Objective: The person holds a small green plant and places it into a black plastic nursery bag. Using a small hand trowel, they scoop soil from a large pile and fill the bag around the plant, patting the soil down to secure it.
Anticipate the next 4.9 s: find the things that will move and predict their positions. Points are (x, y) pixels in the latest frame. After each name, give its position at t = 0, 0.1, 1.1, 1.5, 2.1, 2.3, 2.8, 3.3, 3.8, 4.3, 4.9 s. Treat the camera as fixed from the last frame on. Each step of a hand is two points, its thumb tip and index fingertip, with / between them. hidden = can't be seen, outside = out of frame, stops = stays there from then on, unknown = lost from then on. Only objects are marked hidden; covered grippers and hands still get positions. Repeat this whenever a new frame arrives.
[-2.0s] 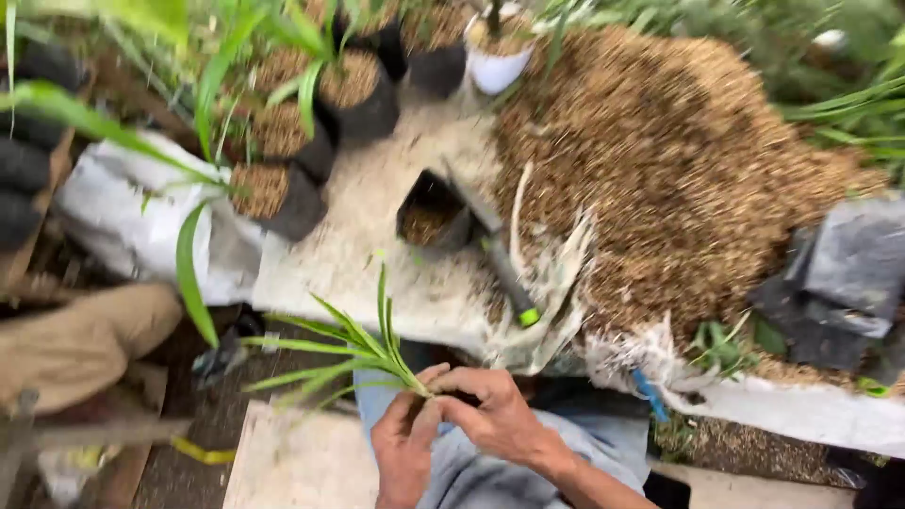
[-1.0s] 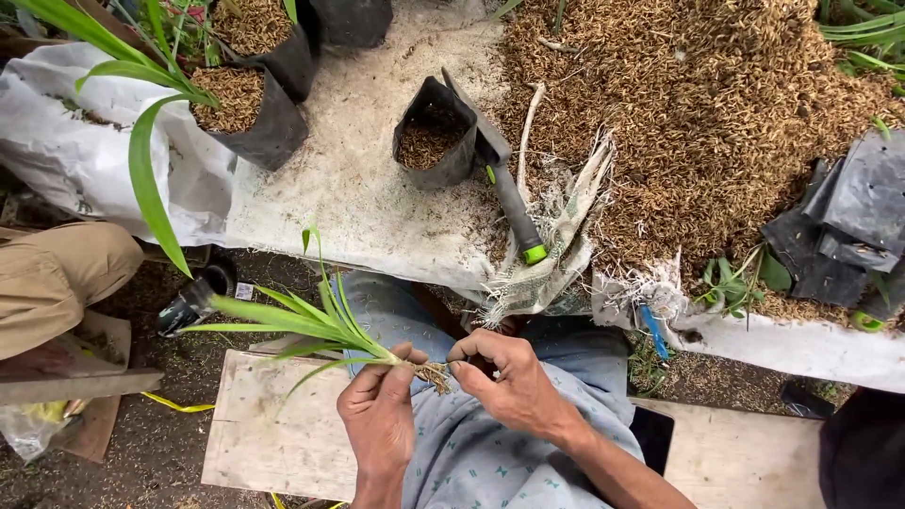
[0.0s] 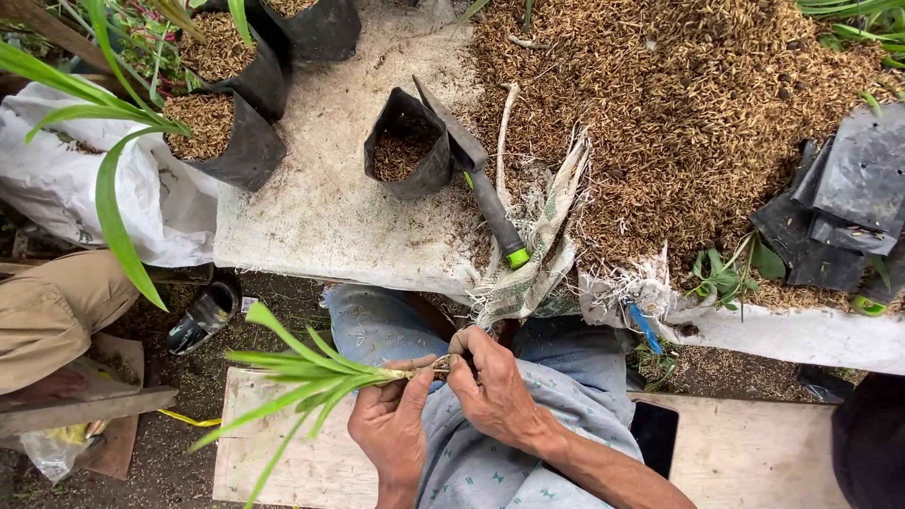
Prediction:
small green plant with long leaves: (339, 376) (341, 385) (293, 374) (294, 373) (284, 395) (280, 396) (278, 419) (376, 109) (392, 102) (389, 111) (384, 111)
left hand: (430, 370)/(421, 361) (433, 371)/(421, 363) (376, 346)/(367, 340) (383, 348)/(371, 341) (365, 357)/(357, 353) (366, 356)/(362, 351) (347, 357)/(352, 346) (396, 135)/(389, 140) (389, 145)/(391, 132) (405, 129)/(388, 110) (410, 124)/(389, 102)
right hand: (455, 358)/(460, 364) (458, 355)/(460, 366) (409, 342)/(403, 336) (412, 339)/(416, 350) (396, 357)/(396, 358) (395, 356)/(395, 361) (431, 344)/(430, 344) (377, 139)/(368, 85) (412, 106)/(394, 85) (404, 114)/(388, 96) (490, 234)/(507, 212)

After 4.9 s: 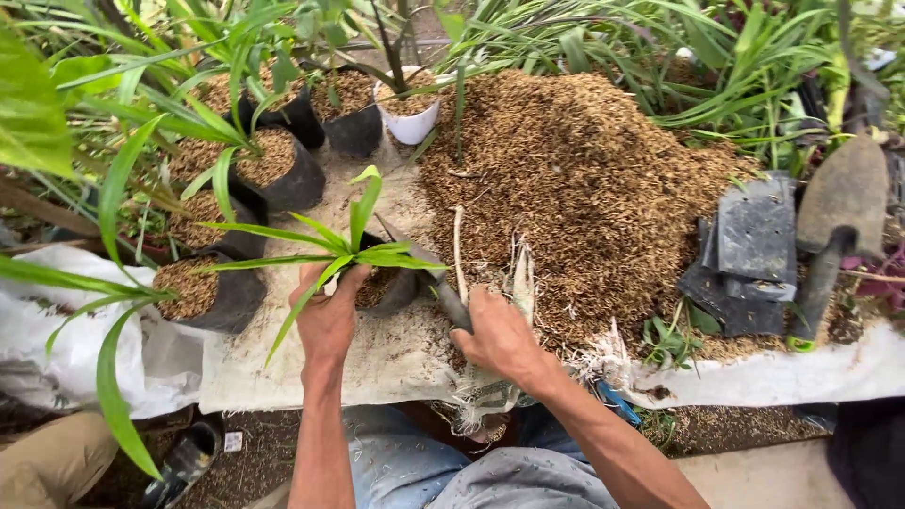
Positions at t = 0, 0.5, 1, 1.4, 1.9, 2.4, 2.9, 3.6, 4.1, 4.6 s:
black hand trowel with green-tipped handle: (444, 291) (500, 350) (494, 309) (486, 278) (488, 296) (418, 287) (506, 273) (677, 380) (656, 307) (661, 306)
left hand: (374, 264)/(354, 246) (366, 268)/(353, 255) (362, 272)/(353, 263) (362, 273)/(354, 262) (353, 273)/(350, 259) (355, 275)/(356, 262) (361, 274)/(360, 263) (358, 280)/(348, 265) stops
right hand: (460, 339)/(472, 315) (510, 407)/(490, 393) (491, 334)/(483, 345) (476, 298)/(466, 310) (510, 325)/(512, 349) (437, 303)/(460, 320) (548, 322)/(527, 308) (675, 403)/(666, 419) (658, 324)/(659, 347) (670, 327)/(655, 302)

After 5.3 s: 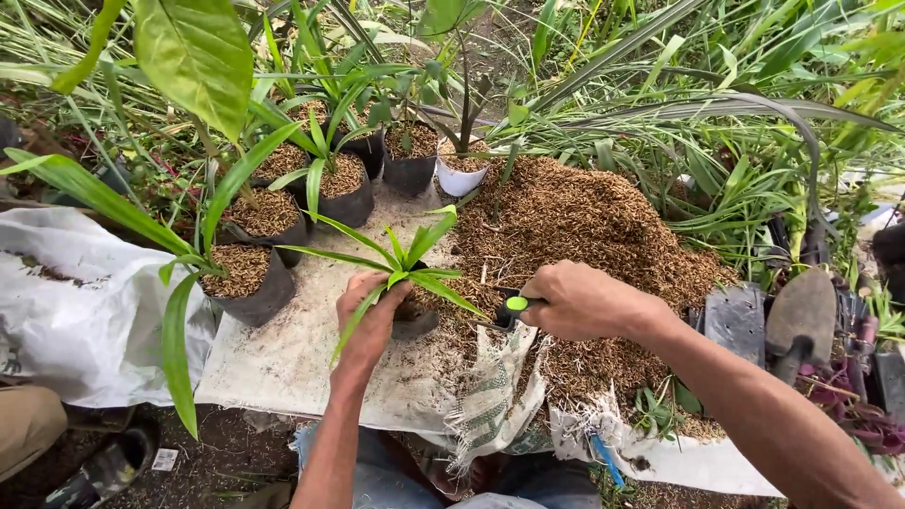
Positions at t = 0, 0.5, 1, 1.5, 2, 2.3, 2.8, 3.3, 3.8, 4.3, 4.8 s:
black hand trowel with green-tipped handle: (515, 303) (495, 281) (472, 260) (499, 249) (714, 435) (707, 470) (666, 411) (669, 380) (651, 367) (540, 336) (497, 300)
left hand: (410, 283)/(401, 277) (408, 285)/(403, 280) (407, 284)/(403, 281) (408, 285)/(401, 282) (420, 294)/(383, 275) (418, 292)/(408, 289) (415, 294)/(386, 315) (420, 302)/(402, 297) (412, 299)/(406, 285) (396, 300)/(401, 283) (391, 295)/(402, 289)
right hand: (532, 318)/(543, 332) (521, 285)/(521, 286) (506, 265)/(504, 263) (542, 284)/(533, 281) (709, 451)/(719, 463) (703, 480)/(708, 505) (658, 420)/(652, 424) (658, 389)/(658, 390) (647, 385)/(645, 378) (544, 351)/(553, 369) (511, 311)/(525, 316)

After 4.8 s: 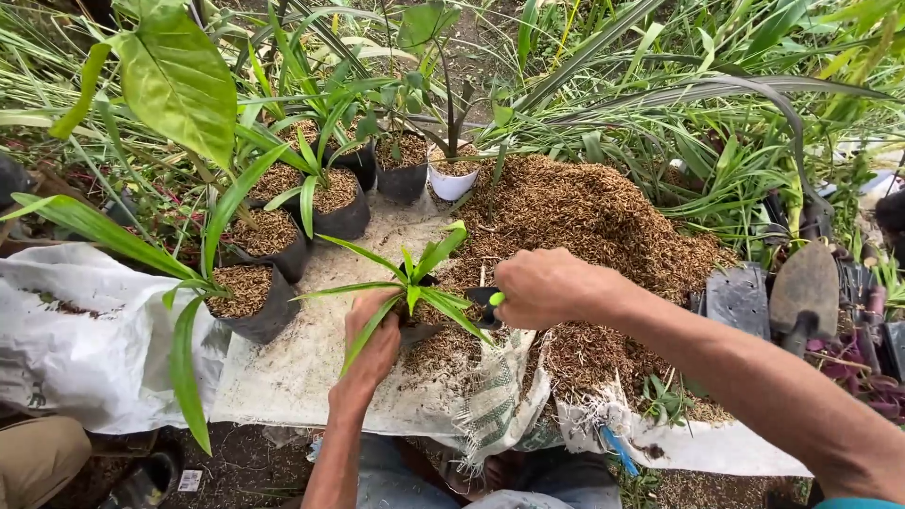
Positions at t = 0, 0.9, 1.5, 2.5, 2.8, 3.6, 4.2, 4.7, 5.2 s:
small green plant with long leaves: (412, 286) (414, 291) (411, 289) (407, 292) (411, 295) (404, 279) (402, 273) (405, 268) (401, 280)
black hand trowel with green-tipped handle: (492, 300) (474, 246) (492, 229) (437, 234) (441, 232) (446, 246) (437, 230) (442, 242) (446, 257)
left hand: (391, 303)/(401, 296) (412, 305)/(409, 297) (407, 303)/(404, 302) (397, 290)/(394, 309) (399, 294)/(396, 311) (399, 299)/(399, 302) (411, 289)/(401, 304) (415, 286)/(403, 306) (402, 299)/(397, 306)
right hand: (506, 310)/(521, 313) (520, 267)/(507, 261) (474, 252)/(467, 242) (434, 269)/(423, 247) (440, 265)/(432, 239) (440, 282)/(439, 263) (426, 262)/(429, 245) (434, 272)/(431, 247) (432, 292)/(436, 276)

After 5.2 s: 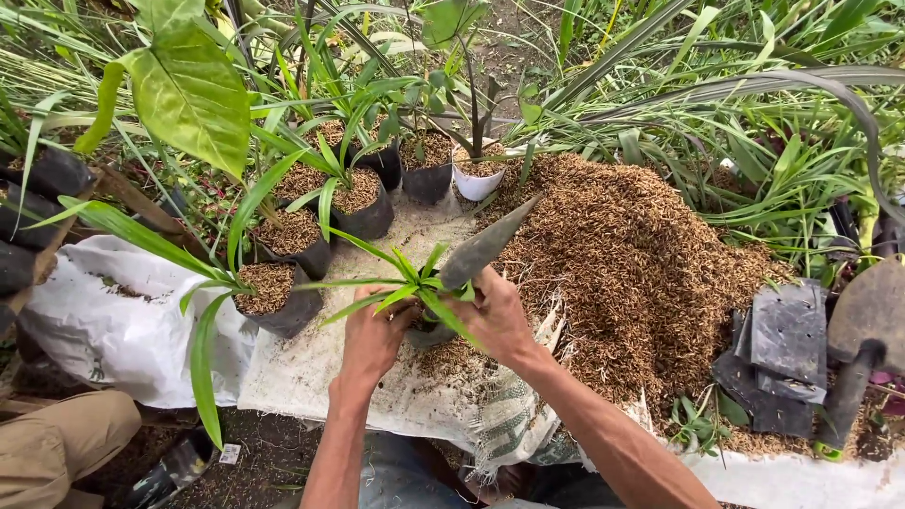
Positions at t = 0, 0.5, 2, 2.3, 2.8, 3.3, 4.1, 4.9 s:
black hand trowel with green-tipped handle: (462, 266) (453, 260) (449, 256) (466, 262) (466, 255) (446, 249) (423, 253) (461, 252)
left hand: (419, 306)/(414, 311) (420, 306)/(407, 308) (412, 302)/(412, 310) (408, 315)/(407, 308) (400, 312)/(401, 324) (409, 307)/(405, 305) (424, 303)/(417, 304) (422, 311)/(415, 318)
right hand: (447, 302)/(451, 285) (444, 293)/(446, 271) (447, 283)/(446, 264) (452, 298)/(452, 279) (451, 294)/(455, 277) (441, 276)/(444, 257) (427, 276)/(428, 261) (450, 291)/(451, 280)

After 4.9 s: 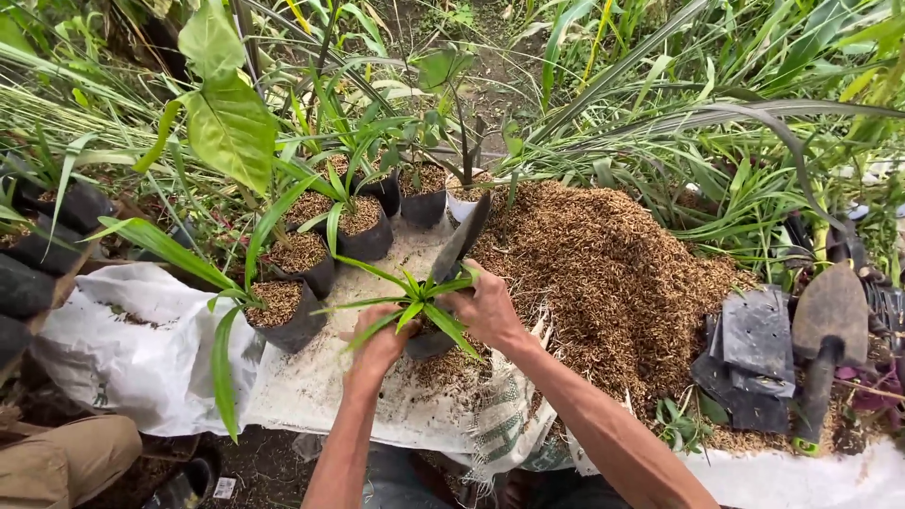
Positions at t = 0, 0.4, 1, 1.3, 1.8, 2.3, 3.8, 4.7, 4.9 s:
black hand trowel with green-tipped handle: (450, 260) (440, 251) (444, 233) (426, 244) (457, 255) (607, 341) (683, 387) (519, 318) (498, 305)
left hand: (417, 321)/(410, 327) (425, 313)/(418, 322) (424, 306)/(417, 327) (410, 317)/(408, 322) (405, 326)/(403, 334) (388, 328)/(382, 318) (439, 402)/(428, 381) (414, 348)/(407, 320) (417, 347)/(407, 320)
right hand: (441, 296)/(441, 285) (425, 290)/(437, 287) (431, 272)/(436, 261) (419, 274)/(420, 259) (438, 287)/(444, 270) (597, 360)/(589, 365) (685, 404)/(691, 390) (535, 326)/(537, 333) (510, 307)/(527, 320)

